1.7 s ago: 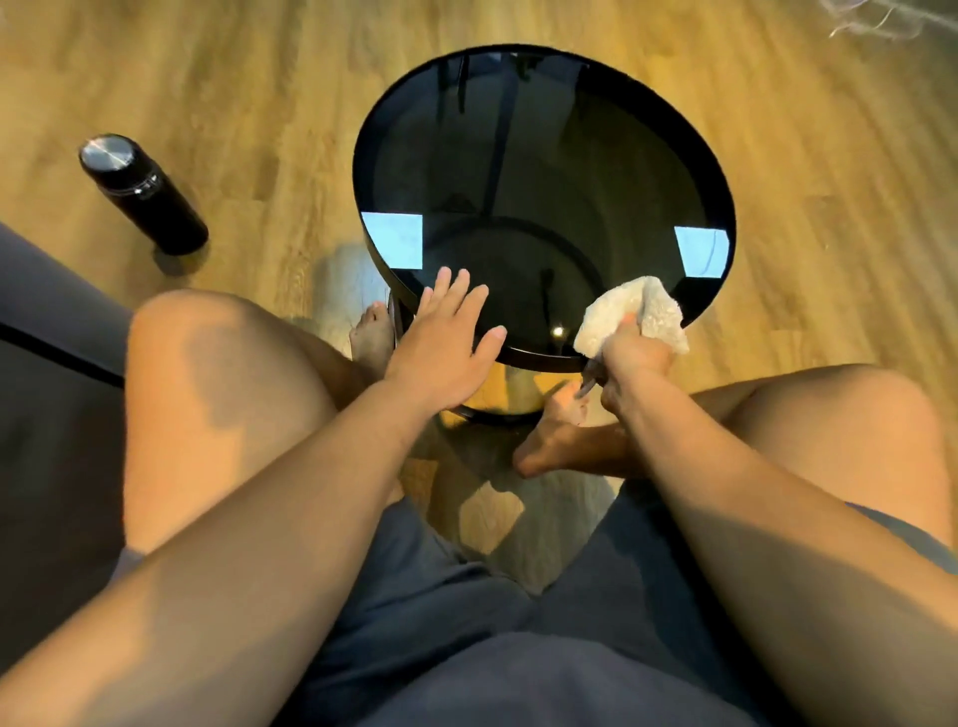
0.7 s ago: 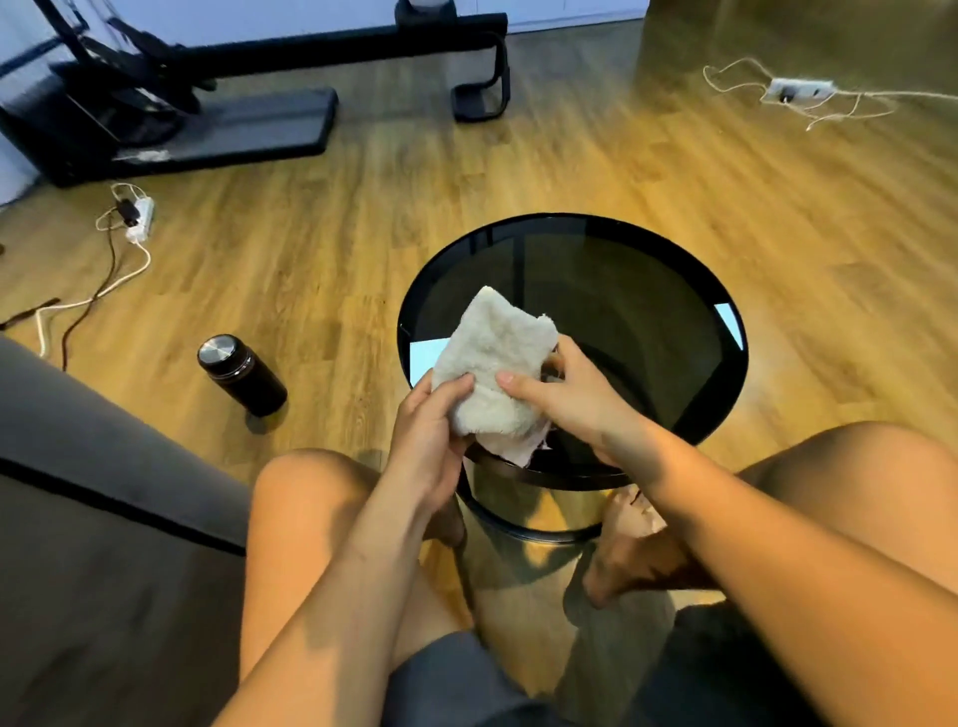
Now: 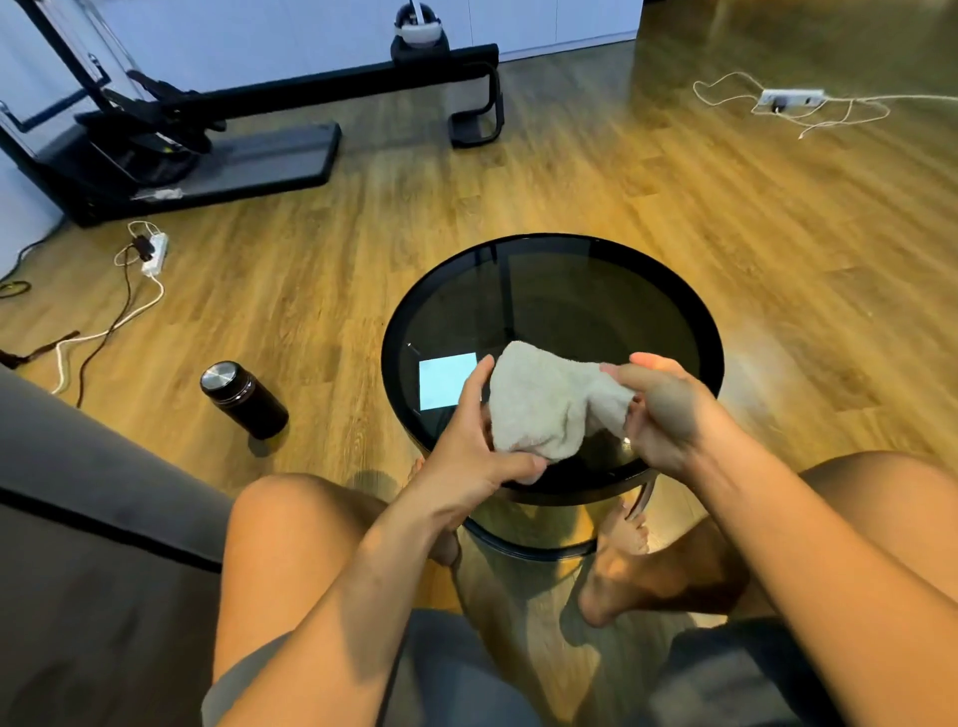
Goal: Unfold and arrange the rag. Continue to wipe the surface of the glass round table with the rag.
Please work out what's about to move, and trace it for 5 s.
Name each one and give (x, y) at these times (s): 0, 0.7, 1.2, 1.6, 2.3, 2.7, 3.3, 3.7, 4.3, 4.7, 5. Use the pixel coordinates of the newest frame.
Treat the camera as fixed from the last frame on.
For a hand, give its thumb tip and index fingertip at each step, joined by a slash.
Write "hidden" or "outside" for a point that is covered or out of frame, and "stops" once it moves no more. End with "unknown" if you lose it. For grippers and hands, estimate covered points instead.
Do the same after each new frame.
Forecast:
white rag: (548, 400) (518, 470) (549, 426) (554, 478) (593, 437) (536, 455) (556, 437) (529, 419) (510, 453) (503, 412) (491, 418)
left hand: (549, 466)/(505, 362) (526, 406)/(534, 404) (548, 451)/(540, 428) (472, 449)/(497, 458) (514, 456)/(533, 448) (424, 382)/(450, 398) (437, 447)/(437, 416) (423, 397)/(413, 403) (486, 413)/(488, 414) (473, 429)/(456, 431) (403, 361)/(379, 351)
right hand: (599, 375)/(620, 358) (529, 420)/(520, 401) (527, 383)/(528, 368) (599, 440)/(601, 435) (637, 361)/(599, 354) (644, 392)/(628, 384) (675, 399)/(673, 354) (663, 388)/(681, 391) (552, 423)/(552, 413) (514, 375)/(528, 349) (447, 436)/(461, 394)

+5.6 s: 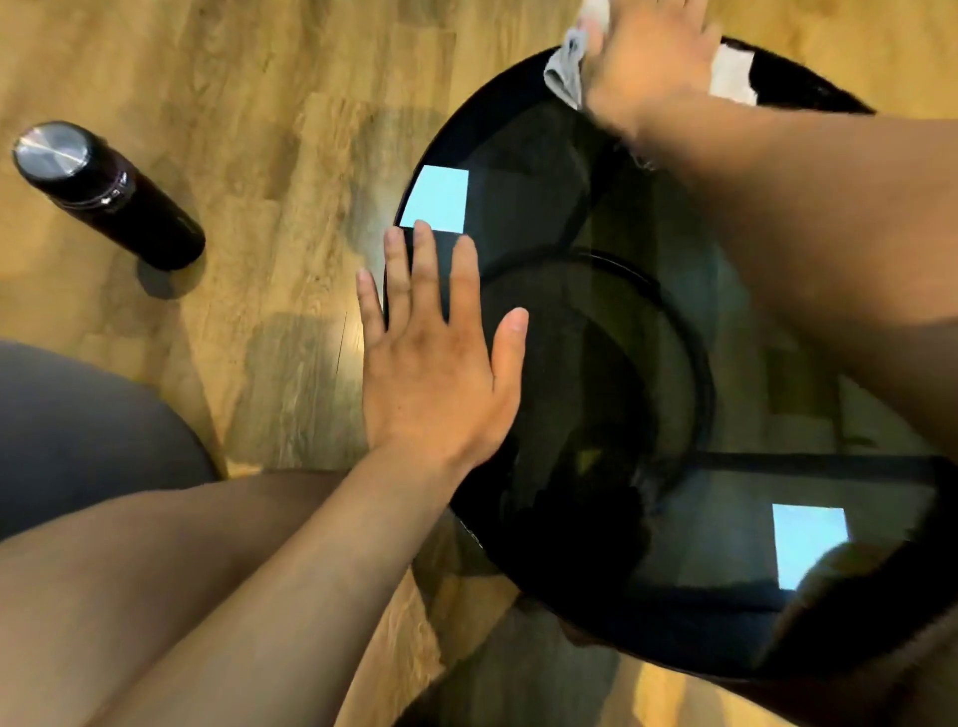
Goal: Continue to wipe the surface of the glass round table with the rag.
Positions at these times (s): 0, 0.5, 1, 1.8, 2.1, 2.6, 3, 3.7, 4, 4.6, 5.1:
white rag: (644, 63) (601, 464) (887, 525) (833, 446) (699, 574) (667, 636) (793, 623) (628, 588) (941, 574) (786, 557) (612, 455)
left hand: (510, 309)/(455, 240) (482, 301)/(444, 242) (475, 295)/(446, 249) (481, 296)/(449, 251) (563, 402)/(542, 329) (584, 526)/(559, 421) (568, 500)/(537, 397) (523, 468)/(507, 378) (554, 466)/(526, 380) (562, 458)/(526, 354) (505, 427)/(460, 321)
right hand: (600, 50)/(616, 47) (514, 481)/(541, 416) (883, 479)/outside (791, 429)/(803, 400) (734, 605)/(712, 546) (609, 638)/(601, 583) (747, 605)/(742, 564) (552, 569)/(554, 522) (940, 542)/(917, 502) (769, 504)/(764, 470) (561, 448)/(559, 432)

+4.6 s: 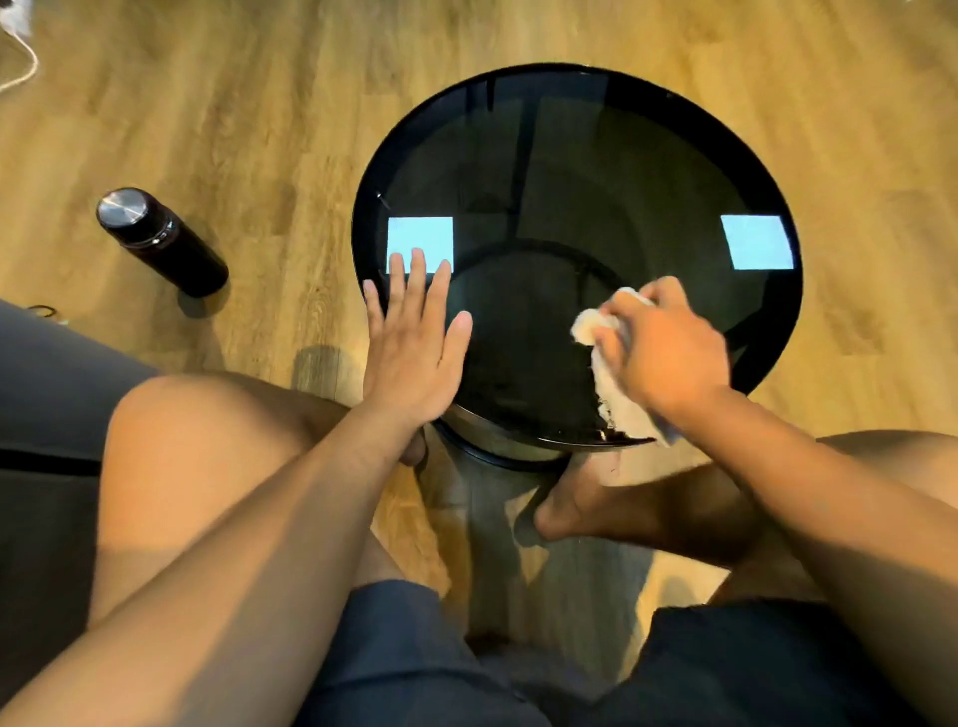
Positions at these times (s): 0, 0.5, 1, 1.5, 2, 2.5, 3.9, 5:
white rag: (624, 364) (500, 312) (775, 317) (405, 296) (732, 286) (382, 312) (563, 376) (802, 450)
left hand: (461, 308)/(439, 258) (418, 283)/(392, 237) (464, 291)/(436, 241) (369, 249)/(341, 216) (441, 266)/(409, 225) (330, 234)/(312, 210) (444, 266)/(416, 231) (436, 260)/(406, 226)
right hand: (601, 326)/(605, 314) (462, 304)/(467, 306) (774, 256)/(790, 259) (406, 282)/(408, 284) (714, 246)/(724, 247) (373, 284)/(368, 275) (517, 352)/(516, 347) (712, 402)/(721, 390)

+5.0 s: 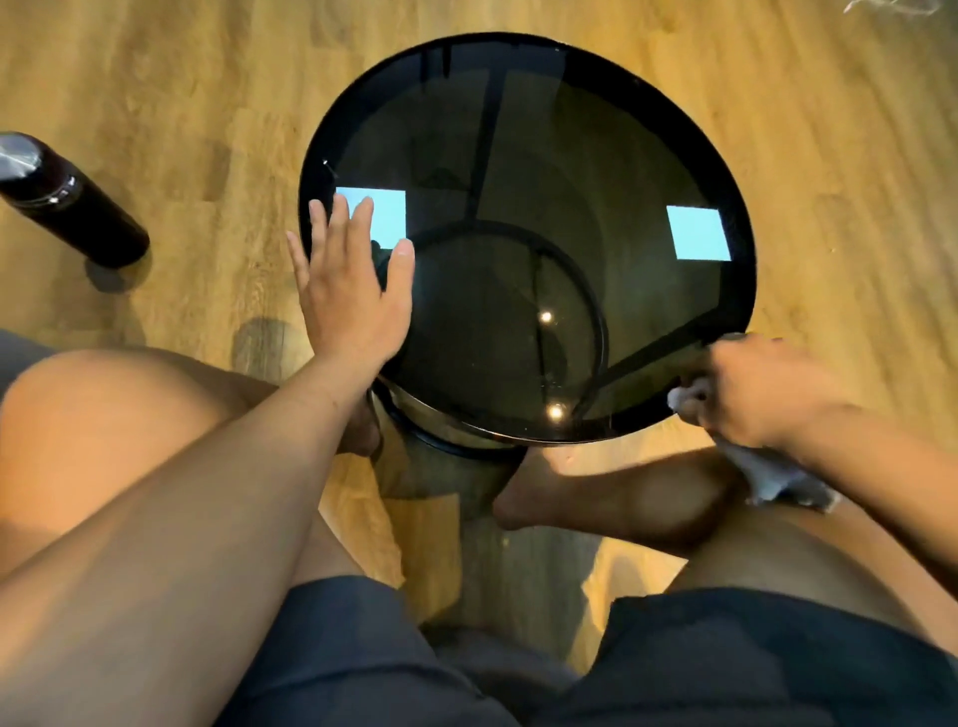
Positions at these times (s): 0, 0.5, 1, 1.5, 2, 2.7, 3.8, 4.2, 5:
white rag: (756, 447) (552, 446) (431, 412) (637, 330) (668, 234) (455, 181) (762, 95) (338, 175) (450, 396)
left hand: (396, 244)/(362, 203) (394, 244)/(361, 202) (397, 246)/(365, 206) (386, 240)/(362, 207) (376, 240)/(350, 202) (371, 237)/(326, 194) (393, 246)/(337, 197) (392, 245)/(327, 198) (384, 246)/(340, 204)
right hand: (674, 399)/(681, 387) (553, 388)/(557, 382) (393, 386)/(408, 320) (626, 304)/(648, 268) (663, 216)/(709, 203) (506, 137)/(519, 143) (734, 120)/(761, 110) (291, 150)/(305, 142) (432, 375)/(435, 359)

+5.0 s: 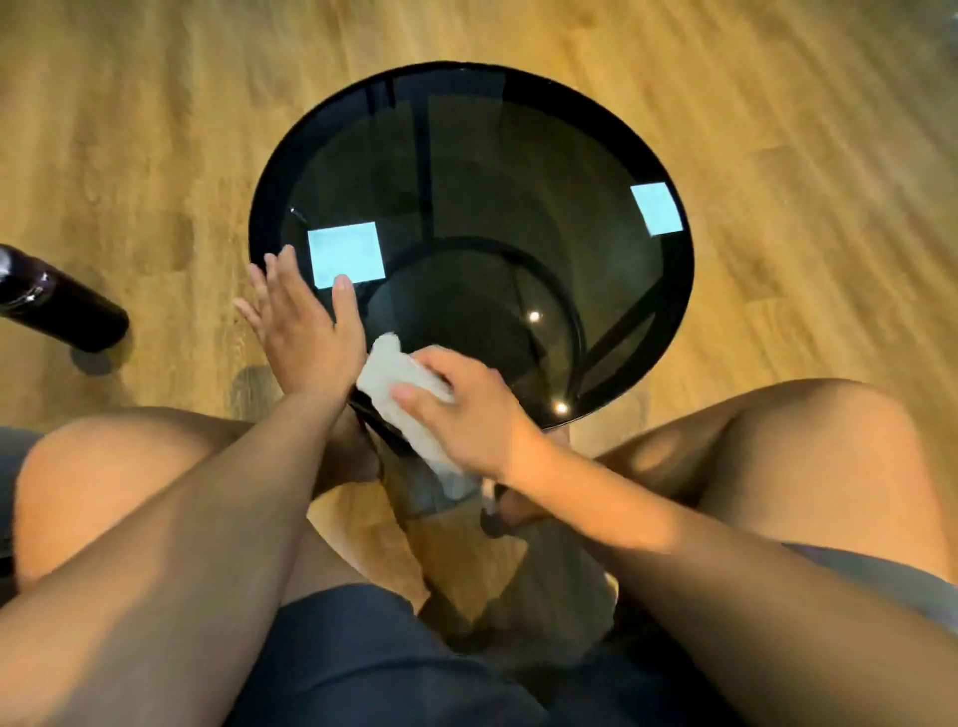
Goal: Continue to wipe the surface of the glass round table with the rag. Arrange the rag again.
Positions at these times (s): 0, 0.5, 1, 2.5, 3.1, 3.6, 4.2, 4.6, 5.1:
white rag: (413, 408) (555, 380) (680, 308) (288, 219) (629, 168) (560, 283) (563, 338) (545, 321) (602, 310)
left hand: (333, 282)/(287, 252) (337, 279)/(289, 250) (400, 310)/(360, 266) (331, 242)/(296, 223) (351, 261)/(320, 231) (539, 279)/(540, 286) (494, 281)/(486, 218) (438, 267)/(427, 241) (570, 382)/(563, 298)
right hand: (390, 391)/(395, 377) (548, 424)/(532, 373) (667, 340)/(674, 298) (278, 217)/(243, 193) (628, 159)/(624, 158) (593, 273)/(591, 263) (618, 266)/(583, 213) (650, 272)/(629, 208) (604, 247)/(584, 179)

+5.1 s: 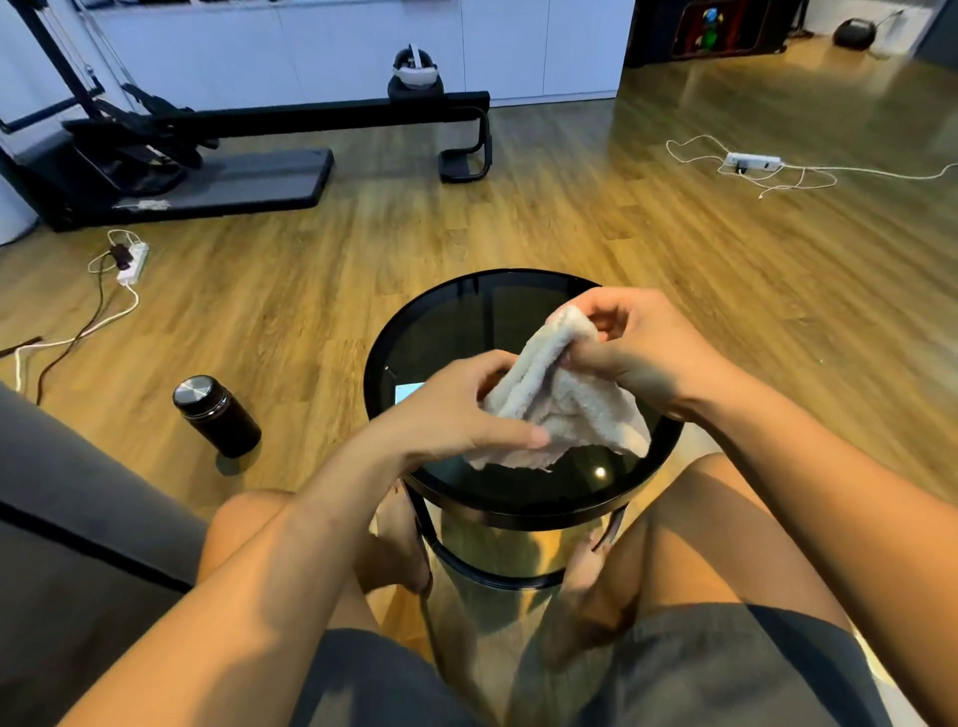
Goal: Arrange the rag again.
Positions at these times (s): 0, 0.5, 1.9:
white rag: (561, 393) (507, 409) (773, 530)
left hand: (542, 432)/(542, 388) (463, 409)/(483, 382) (736, 506)/(714, 494)
right hand: (560, 359)/(545, 326) (578, 390)/(557, 376) (815, 543)/(819, 550)

